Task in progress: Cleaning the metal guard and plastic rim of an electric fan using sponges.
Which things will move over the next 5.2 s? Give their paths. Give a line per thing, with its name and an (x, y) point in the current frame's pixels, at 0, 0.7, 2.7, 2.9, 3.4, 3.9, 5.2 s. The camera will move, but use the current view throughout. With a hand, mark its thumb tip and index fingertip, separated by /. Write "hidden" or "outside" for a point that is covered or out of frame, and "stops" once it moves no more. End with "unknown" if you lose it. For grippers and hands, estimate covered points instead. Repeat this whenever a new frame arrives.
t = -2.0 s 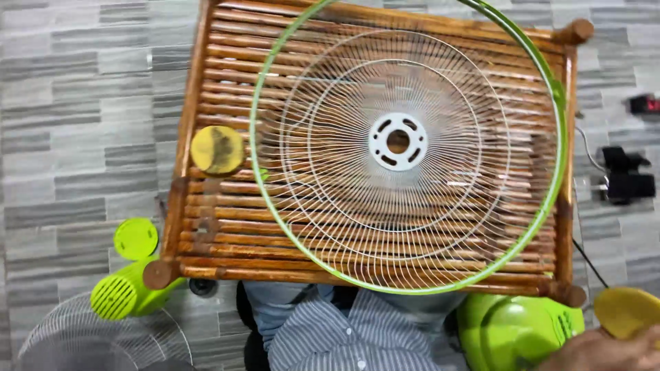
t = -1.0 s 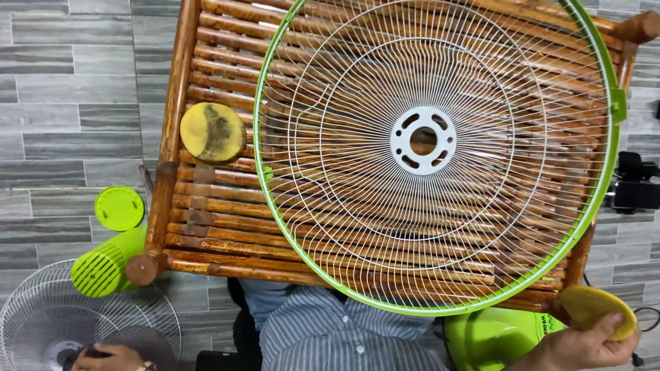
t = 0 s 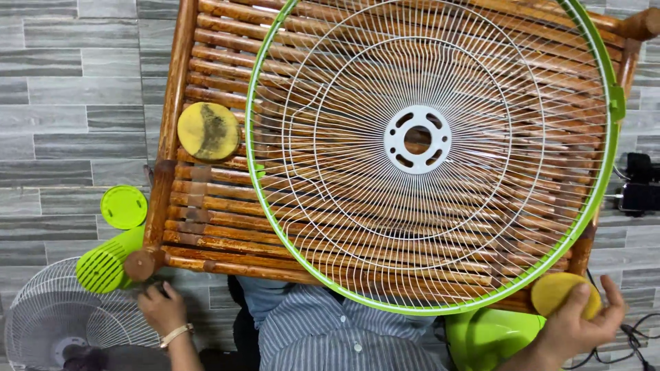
white wire fan guard: (418, 139) (418, 139) (406, 124) (396, 146) (399, 152) (409, 156) (458, 145)
green plastic fan rim: (431, 134) (431, 134) (376, 192) (376, 200) (378, 191) (386, 184) (417, 169)
black star-shaped lock nut: (161, 290) (175, 278) (188, 292) stops
left hand: (165, 284)/(157, 290) (184, 273)/(170, 274) (382, 322)/(384, 280) (372, 359)/(395, 355) (408, 367)/(413, 354) (268, 329)/(307, 299) (320, 294)/(345, 319)
right hand: (585, 289)/(604, 279) (645, 229)/(651, 213) outside (434, 370)/outside (444, 358)/(441, 360) (437, 363)/(446, 342) (433, 316)/(430, 308)

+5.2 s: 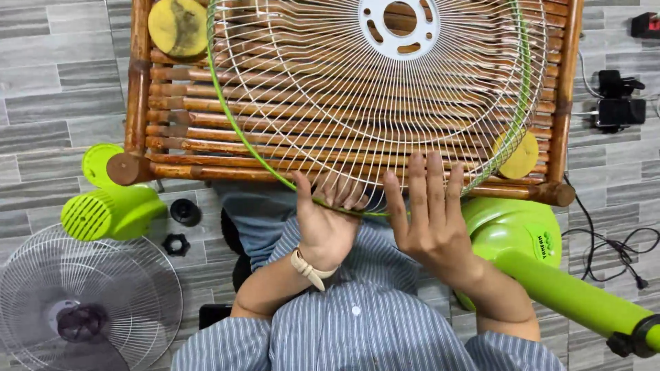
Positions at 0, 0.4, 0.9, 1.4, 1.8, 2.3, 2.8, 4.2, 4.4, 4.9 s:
white wire fan guard: (397, 36) (384, 27) (428, 7) (445, 4) (427, 13) (412, 33) outside hidden outside outside
green plastic fan rim: (369, 72) (365, 59) (379, 53) (400, 67) (381, 57) (377, 71) (425, 17) outside outside outside
left hand: (292, 173)/(320, 202) (282, 159)/(317, 188) (273, 126)/(297, 124) (384, 189)/(373, 189) (284, 162)/(332, 174) (274, 163)/(312, 195) (324, 202)/(320, 166) unknown
right hand: (401, 189)/(391, 167) (382, 185)/(379, 157) (479, 183)/(502, 166) (432, 200)/(480, 162) (405, 191)/(425, 163) (395, 200)/(405, 167) (465, 169)/(497, 87) unknown

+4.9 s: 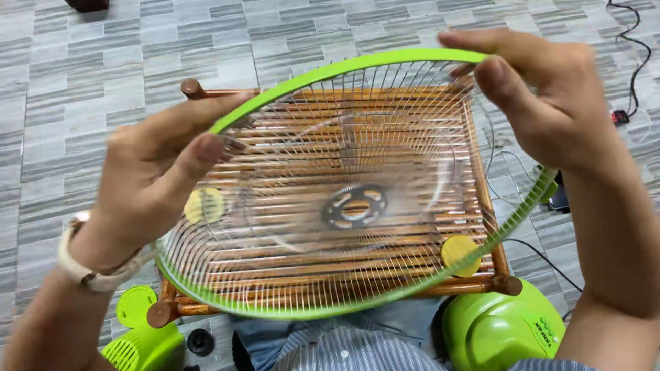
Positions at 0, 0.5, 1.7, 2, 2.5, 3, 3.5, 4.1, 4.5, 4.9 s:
white wire fan guard: (356, 201) (357, 238) (368, 240) (389, 258) (388, 242) (381, 254) (398, 265) (411, 258) (382, 253) (335, 276)
green plastic fan rim: (359, 183) (357, 226) (373, 234) (406, 252) (404, 236) (397, 246) (416, 264) (429, 253) (403, 237) (349, 270)
left hand: (224, 147)/(243, 103) (267, 157)/(284, 145) (312, 159)/(330, 151) (324, 170)/(339, 182) (254, 226)/(293, 186) (270, 243)/(293, 209) (288, 253)/(313, 219) (284, 269)/(309, 234) (247, 275)/(269, 231) (252, 244)/(277, 189)
right hand: (476, 68)/(449, 39) (431, 105)/(419, 134) (379, 132)/(380, 143) (379, 133)/(385, 166) (432, 108)/(395, 139) (384, 175)/(356, 164) (366, 199)/(374, 187) (395, 192)/(380, 162) (427, 162)/(404, 130) (402, 185)/(355, 171)

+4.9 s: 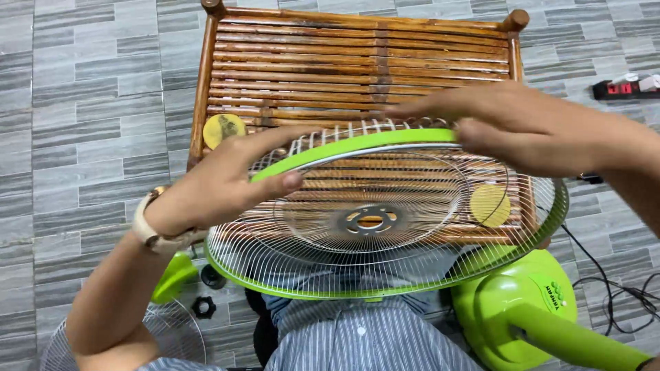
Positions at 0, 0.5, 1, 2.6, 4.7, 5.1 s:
white wire fan guard: (371, 218) (384, 221) (378, 229) (388, 243) hidden outside
green plastic fan rim: (387, 213) (402, 215) (405, 223) (425, 237) (341, 100) (298, 90)
left hand: (290, 176)/(311, 129) (314, 160)/(344, 133) (268, 201)/(304, 152) (264, 266)/(283, 216) (212, 209)/(224, 237) (199, 205)/(213, 230)
right hand: (465, 119)/(400, 112) (429, 120)/(394, 125) (470, 134)/(436, 129) (461, 202)/(421, 146) unknown

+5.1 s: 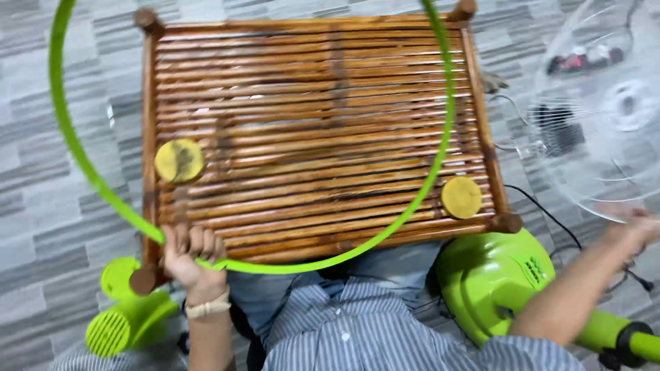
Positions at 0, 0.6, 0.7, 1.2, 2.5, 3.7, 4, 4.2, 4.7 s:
white wire fan guard: (624, 106) (513, 181) (505, 184) (513, 175) (480, 149) stops
green plastic fan rim: (253, 93) (265, 107) (266, 104) (250, 81) (249, 104) (200, 162) (200, 162) (187, 142) (273, 227)
clean round yellow sponge: (461, 197) (461, 197) (461, 197) (461, 197) (359, 191) (316, 179) (308, 185) stops
left hand: (160, 227)/(180, 251) (183, 219)/(200, 242) (181, 222)/(200, 244) (170, 211)/(192, 229) (199, 190)/(228, 206) (183, 243)/(212, 258) (244, 224)/(266, 241) (237, 225)/(262, 240) (254, 211)/(270, 232)
right hand: (636, 218)/(628, 211) (504, 253)/(506, 250) (493, 252)/(500, 257) (542, 251)/(545, 248) (391, 202)/(390, 191) (332, 193)/(330, 197) (318, 198)/(317, 202) (319, 202)/(313, 216) (311, 209)/(311, 212)

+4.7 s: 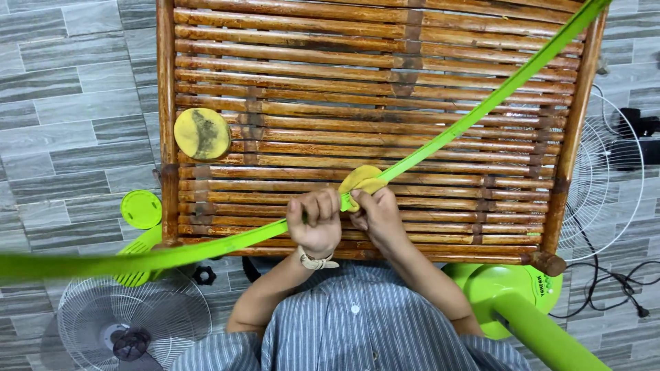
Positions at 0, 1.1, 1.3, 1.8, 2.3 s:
green plastic fan rim: (309, 211) (337, 227) (338, 234) (341, 240) (352, 85)
clean round yellow sponge: (362, 184) (393, 223) (420, 216) (422, 228) (382, 212)
left hand: (293, 200)/(307, 222) (281, 215)/(286, 249) (256, 222)/(265, 258) (225, 226)/(227, 268) (274, 211)/(300, 217)
right hand: (355, 192)/(353, 193) (393, 217)/(401, 214) (418, 218)/(423, 209) (426, 234)/(427, 220) (379, 215)/(385, 217)

